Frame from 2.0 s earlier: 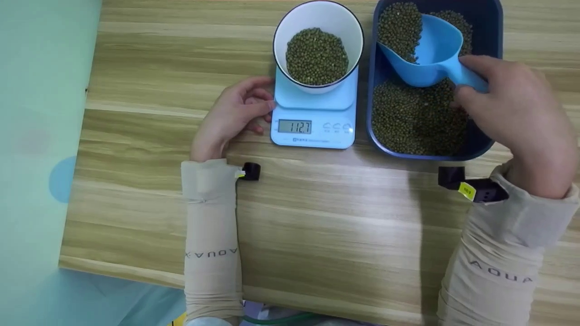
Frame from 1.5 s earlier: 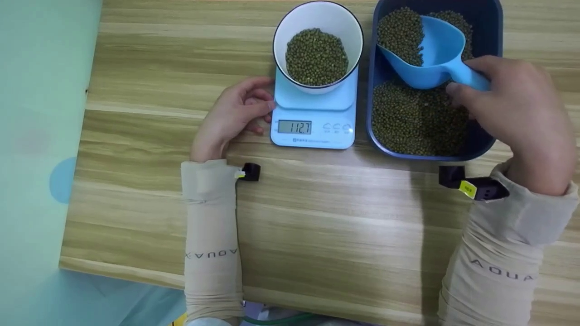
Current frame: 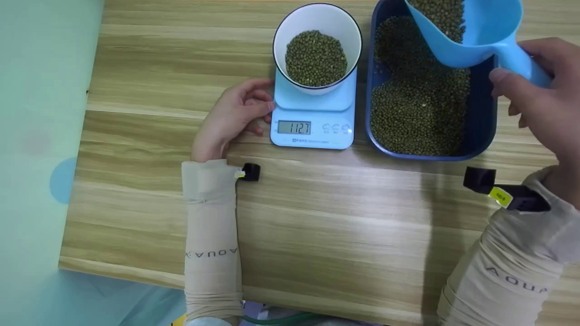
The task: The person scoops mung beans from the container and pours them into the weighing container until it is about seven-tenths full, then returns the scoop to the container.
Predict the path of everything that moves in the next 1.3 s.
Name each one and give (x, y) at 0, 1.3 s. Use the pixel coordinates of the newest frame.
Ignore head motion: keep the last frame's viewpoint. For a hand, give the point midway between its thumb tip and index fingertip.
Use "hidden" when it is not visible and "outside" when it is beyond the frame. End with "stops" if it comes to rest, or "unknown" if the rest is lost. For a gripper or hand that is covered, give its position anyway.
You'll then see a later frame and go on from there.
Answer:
light blue plastic scoop: (476, 32) (528, 4)
right hand: (504, 54) (542, 22)

